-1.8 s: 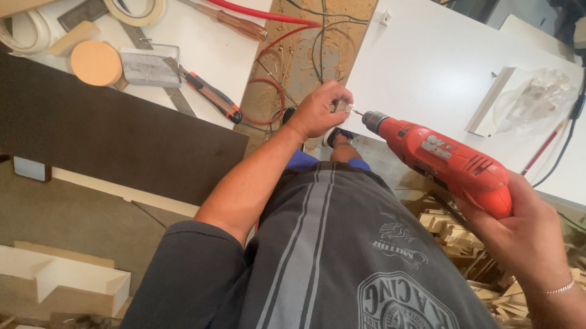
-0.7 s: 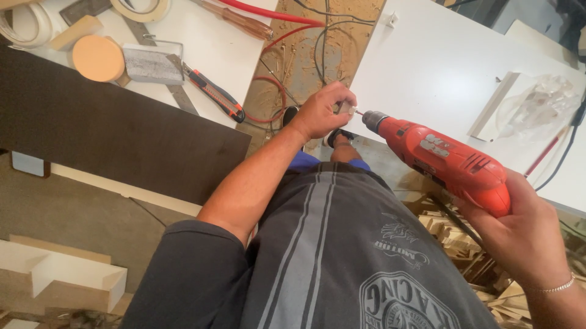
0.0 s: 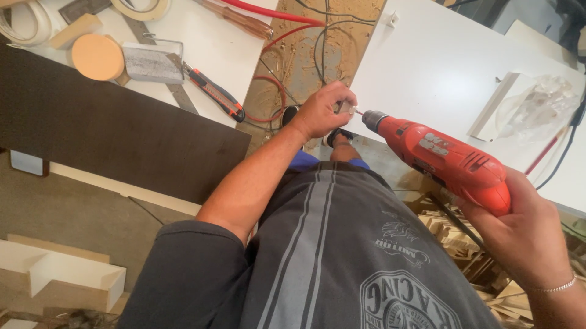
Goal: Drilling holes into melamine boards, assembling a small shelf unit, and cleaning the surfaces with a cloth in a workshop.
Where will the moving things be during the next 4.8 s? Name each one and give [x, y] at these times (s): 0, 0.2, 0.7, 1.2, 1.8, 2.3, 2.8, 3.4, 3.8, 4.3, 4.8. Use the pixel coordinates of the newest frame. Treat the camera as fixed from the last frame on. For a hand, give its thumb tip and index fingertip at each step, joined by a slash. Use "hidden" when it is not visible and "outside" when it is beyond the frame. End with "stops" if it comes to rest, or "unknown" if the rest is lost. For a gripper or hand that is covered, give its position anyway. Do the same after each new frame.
red electric drill: [443, 160] [443, 160] [441, 152] [434, 145] [433, 143] [432, 144] [426, 145] [426, 143] [425, 143] [426, 146] [458, 168]
right hand: [460, 201]/[473, 174] [462, 201]/[474, 174] [466, 195]/[482, 157] [461, 182]/[480, 148] [461, 178]/[482, 144] [461, 177]/[481, 146] [457, 180]/[469, 145] [455, 177]/[474, 141] [456, 179]/[472, 142] [456, 183]/[471, 142] [483, 210]/[509, 166]

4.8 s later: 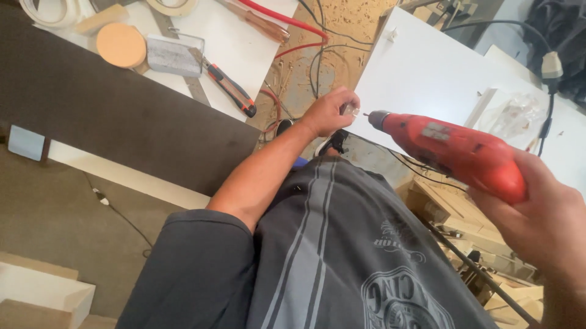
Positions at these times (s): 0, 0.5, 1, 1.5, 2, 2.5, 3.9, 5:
red electric drill: [453, 153] outside [540, 181] [541, 177] [580, 159] stops
small white melamine piece: [485, 108] [485, 108] [485, 108] [485, 108] [495, 105] [481, 108] [352, 96] [352, 95]
left hand: [349, 117]/[356, 109] [347, 114]/[352, 104] [347, 116]/[335, 99] [387, 123]/[386, 101] [496, 139]/[496, 106] [448, 126]/[490, 97] [349, 109]/[339, 99] [349, 111]/[339, 105]
right hand: [476, 190]/[495, 153] outside [535, 202]/[525, 194] [545, 199]/[530, 204] [582, 177]/[580, 185] [496, 96]/[482, 84] [365, 84]/[354, 83] [368, 84]/[357, 81]

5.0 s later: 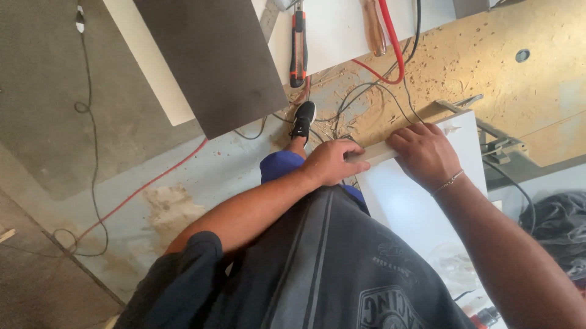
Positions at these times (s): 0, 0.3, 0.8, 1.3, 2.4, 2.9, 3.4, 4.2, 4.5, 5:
small white melamine piece: [377, 153] [380, 151] [453, 120] [475, 117] [474, 113] [433, 130] [386, 150] [384, 146] [380, 148] [395, 184]
left hand: [368, 165]/[362, 152] [372, 164]/[370, 147] [454, 130]/[439, 120] [457, 133]/[449, 119] [453, 131]/[449, 117] [413, 146]/[419, 131] [367, 166]/[372, 149] [365, 161]/[371, 148] [373, 167]/[370, 147] [384, 187]/[393, 177]
right hand: [396, 156]/[391, 146] [397, 154]/[393, 145] [470, 118]/[459, 111] [496, 129]/[492, 121] [449, 140]/[450, 135] [380, 169]/[387, 162] [373, 166]/[379, 163] [371, 161]/[376, 158] [423, 190]/[434, 188] [441, 224]/[438, 221]

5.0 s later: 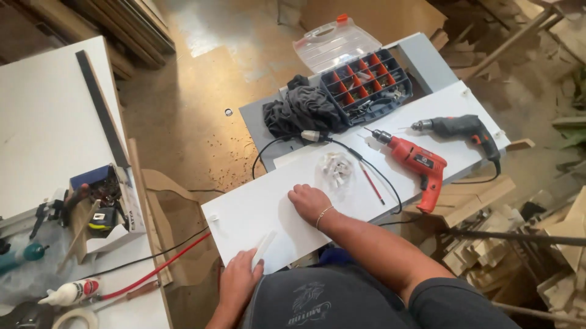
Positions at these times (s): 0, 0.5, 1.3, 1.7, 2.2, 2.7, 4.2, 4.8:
red electric drill: [418, 161] [418, 161] [418, 161] [418, 161] [418, 161] [418, 161] [425, 164] outside
small white melamine piece: [263, 249] [284, 230] stops
small screw: [296, 188] [296, 188] [303, 187] [374, 156] hidden hidden hidden hidden
left hand: [260, 263]/[256, 252] [298, 228]/[288, 216] [310, 198]/[308, 196] [377, 154]/[379, 156] [357, 162]/[356, 165] [339, 153]/[335, 147] [434, 180]/[412, 167] outside
right hand: [300, 199]/[299, 201] [369, 150]/[373, 148] [369, 150]/[368, 151] [372, 153]/[367, 155] [381, 64]/[380, 67] [339, 82]/[333, 84] [421, 187]/[433, 139] [398, 200]/[409, 188]

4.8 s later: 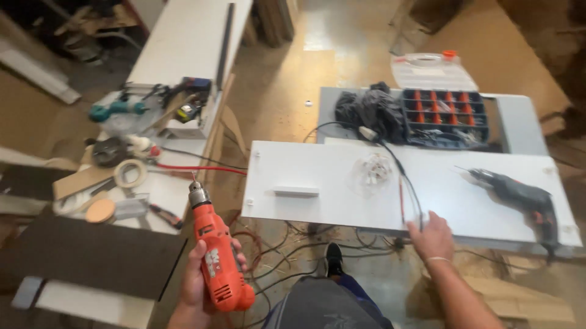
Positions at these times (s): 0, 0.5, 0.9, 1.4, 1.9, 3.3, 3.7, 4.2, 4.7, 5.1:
red electric drill: [218, 260] [126, 244] [145, 192] [159, 186] [157, 185] [162, 186] stops
dark gray electric drill: [524, 197] [524, 197] [524, 197] [524, 197] [524, 197] [524, 197] [524, 197] [524, 197] [524, 197] [511, 195]
clear plastic bag of white fittings: [375, 171] [375, 171] [375, 171] [375, 171] [375, 171] [369, 137] [354, 128] [361, 121] [347, 129] [347, 129]
red pencil: [401, 201] [401, 201] [401, 201] [401, 201] [401, 201] [408, 191] [416, 180] [441, 106] [422, 113] [422, 113]
black power cord: [414, 196] [344, 188] [274, 179] [236, 179] [224, 179] hidden hidden hidden hidden hidden
left hand: [204, 242]/[231, 235] [112, 227]/[110, 236] [131, 167]/[128, 187] [156, 167]/[137, 184] [159, 170]/[134, 180] [362, 131]/[362, 134] [354, 132]/[358, 128] [368, 137]/[370, 122] [354, 167]/[334, 146] [384, 180]/[375, 149]

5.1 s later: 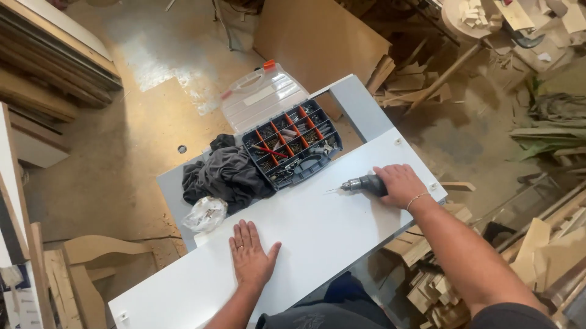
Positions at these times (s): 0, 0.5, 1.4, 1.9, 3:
dark gray electric drill: [385, 186] [447, 169] [344, 103] [360, 88] [375, 90]
compartment screw organizer with clear lid: [292, 143] [292, 143] [292, 143] [292, 143] [304, 141]
left hand: [277, 241]/[248, 222] [349, 211]/[327, 188] [339, 257]/[335, 256] [321, 275]/[320, 276] [270, 168]/[263, 171]
right hand: [380, 196]/[373, 171] [445, 176]/[439, 163] [354, 110]/[339, 100] [364, 98]/[361, 87] [334, 121]/[333, 125]

